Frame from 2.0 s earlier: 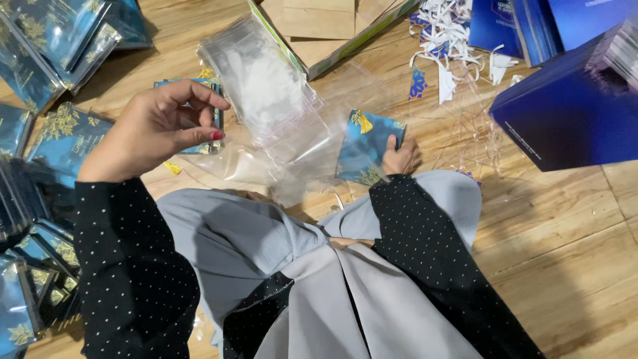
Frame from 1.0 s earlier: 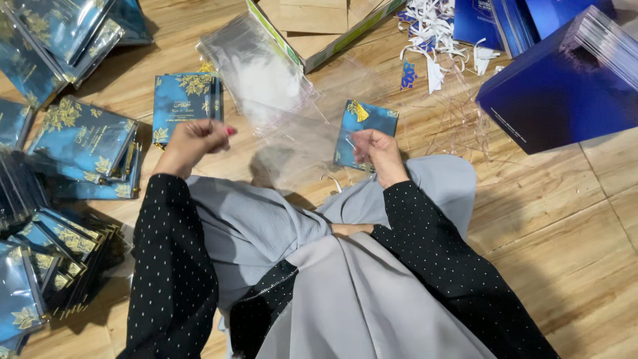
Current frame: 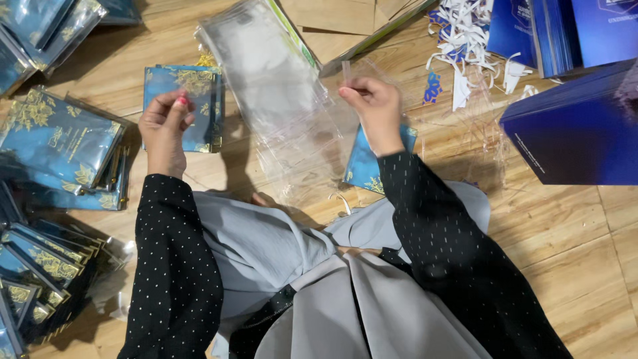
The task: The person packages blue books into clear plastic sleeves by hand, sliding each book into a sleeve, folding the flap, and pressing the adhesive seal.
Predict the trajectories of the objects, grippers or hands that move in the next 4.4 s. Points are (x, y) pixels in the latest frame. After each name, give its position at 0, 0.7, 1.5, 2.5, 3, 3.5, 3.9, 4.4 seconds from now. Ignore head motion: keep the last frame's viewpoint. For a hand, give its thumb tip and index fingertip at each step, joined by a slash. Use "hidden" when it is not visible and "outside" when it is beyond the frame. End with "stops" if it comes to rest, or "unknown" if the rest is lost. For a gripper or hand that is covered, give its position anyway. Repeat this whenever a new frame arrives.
clear plastic sleeve: (304, 150) (302, 164) (291, 178) (229, 239) (338, 235) (303, 166) (310, 153) (310, 150)
left hand: (183, 99)/(183, 93) (303, 171)/(294, 157) (322, 168)/(294, 134) (190, 114)/(196, 113) (327, 170)/(345, 181) (208, 117)/(154, 98) (309, 160)/(297, 161) (305, 170)/(302, 167)
right hand: (339, 89)/(346, 83) (315, 171)/(318, 171) (314, 146)/(309, 148) (267, 113)/(265, 110) (360, 129)/(350, 119) (323, 143)/(326, 142) (310, 158)/(311, 157) (348, 152)/(348, 148)

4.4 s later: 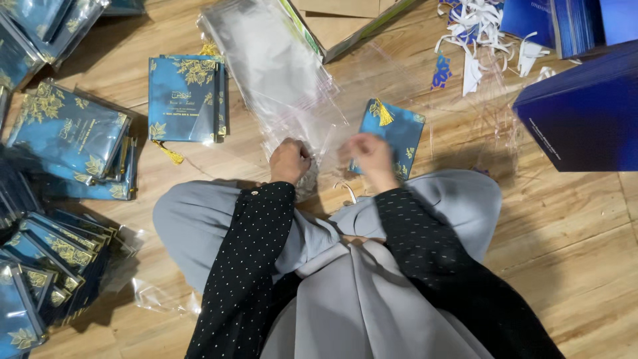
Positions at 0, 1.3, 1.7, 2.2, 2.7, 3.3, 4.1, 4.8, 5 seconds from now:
blue book with gold tassel: (391, 138) (391, 137) (396, 145) (403, 157) (403, 145) (401, 142) (414, 148) (400, 148) (399, 150)
clear plastic sleeve: (307, 140) (328, 143) (328, 143) (328, 143) (328, 143) (328, 143) (325, 143) (300, 141) (304, 142)
left hand: (308, 161)/(305, 158) (365, 152)/(353, 143) (378, 139)/(372, 139) (373, 126)/(389, 109) (373, 121)/(369, 116) (372, 112)/(371, 104) (349, 121)/(338, 120) (297, 150)/(291, 152) (301, 144)/(296, 147)
right hand: (351, 142)/(350, 138) (404, 135)/(413, 125) (406, 129)/(402, 128) (397, 131)/(390, 127) (407, 126)/(401, 122) (400, 126)/(396, 124) (398, 105)/(399, 115) (405, 114)/(392, 122) (393, 109)/(401, 122)

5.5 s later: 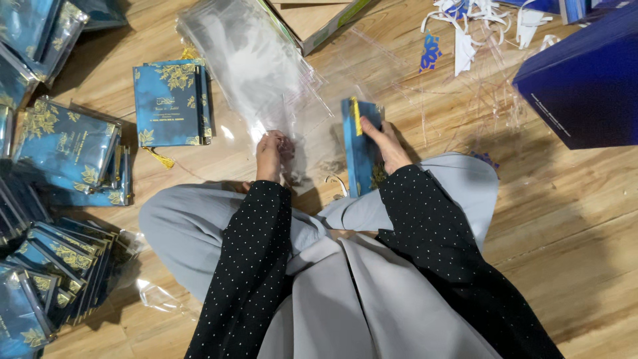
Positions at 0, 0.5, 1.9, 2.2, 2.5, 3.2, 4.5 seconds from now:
left hand: (275, 138)/(282, 138) (275, 127)/(287, 122) (287, 116)/(289, 117) (318, 154)/(298, 147) (311, 154)/(303, 140) (300, 138)/(298, 132) (298, 126)/(296, 120)
right hand: (355, 118)/(366, 122) (343, 120)/(359, 122) (370, 99)/(384, 107) (366, 95)/(389, 109) (366, 96)/(390, 112) (349, 132)/(391, 118) (344, 133)/(391, 110)

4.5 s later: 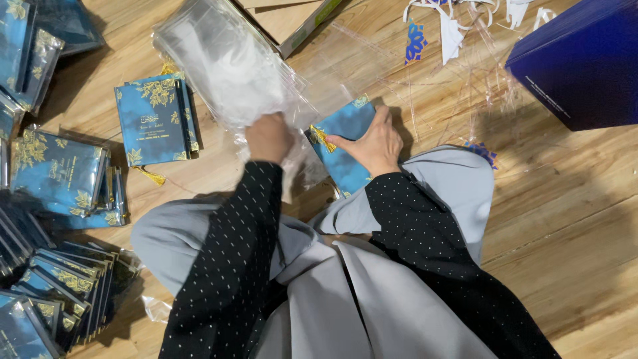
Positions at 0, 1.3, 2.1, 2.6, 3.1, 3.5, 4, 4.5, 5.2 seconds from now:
blue book with gold tassel: (346, 146) (354, 145) (346, 144) (343, 147) (338, 153) (332, 153) (329, 154) stops
clear plastic sleeve: (279, 145) (290, 137) (278, 144) (279, 146) (263, 155) (262, 154) (263, 146) (264, 144) (260, 141)
left hand: (284, 134)/(283, 127) (281, 124)/(287, 127) (299, 128)/(294, 127) (318, 135)/(310, 141) (302, 121)/(301, 114) (298, 121)/(298, 121) (302, 115)/(304, 113) (301, 115)/(311, 104) (308, 119)/(314, 103)
right hand: (328, 140)/(376, 110) (339, 134)/(385, 112) (329, 145)/(373, 112) (325, 142)/(365, 115) (315, 153)/(350, 118) (309, 159)/(339, 117) (309, 162)/(328, 120) (326, 136)/(328, 120) (322, 137)/(324, 121)

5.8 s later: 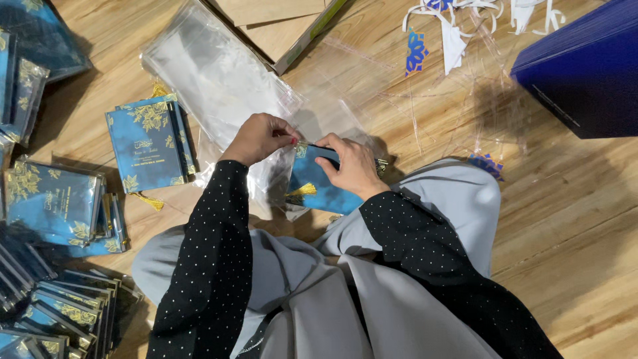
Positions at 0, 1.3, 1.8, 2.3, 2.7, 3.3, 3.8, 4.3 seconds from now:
blue book with gold tassel: (327, 179) (328, 180) (329, 180) (332, 178) (340, 170) (346, 168) (334, 172) (337, 172)
clear plastic sleeve: (261, 168) (263, 170) (264, 172) (264, 165) (274, 169) (274, 160) (281, 166) (285, 166)
left hand: (295, 143)/(299, 140) (296, 143)/(309, 138) (304, 141)/(316, 138) (316, 140)/(326, 132) (319, 162)/(301, 153) (309, 144)/(308, 142) (315, 124)/(309, 126) (318, 121)/(321, 124)
right hand: (319, 158)/(319, 144) (320, 162)/(318, 148) (320, 158)/(317, 142) (320, 153)/(318, 136) (331, 143)/(328, 124) (341, 144)/(337, 122) (334, 151)/(328, 129) (337, 150)/(331, 129)

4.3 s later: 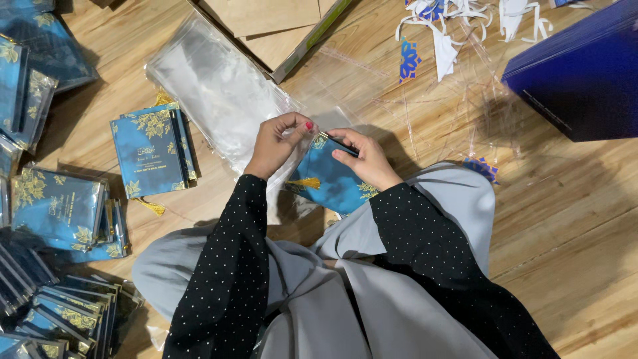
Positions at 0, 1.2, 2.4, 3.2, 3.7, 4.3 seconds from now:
clear plastic sleeve: (282, 168) (281, 170) (284, 171) (297, 148) (307, 153) (311, 159)
left hand: (314, 124)/(317, 127) (315, 130)/(315, 130) (317, 130)/(323, 126) (267, 134)/(220, 130) (294, 160)/(292, 155) (295, 169)/(293, 162)
right hand: (333, 153)/(327, 132) (334, 155)/(327, 133) (333, 159)/(326, 141) (344, 140)/(346, 121) (357, 134)/(351, 131) (361, 151)/(359, 137)

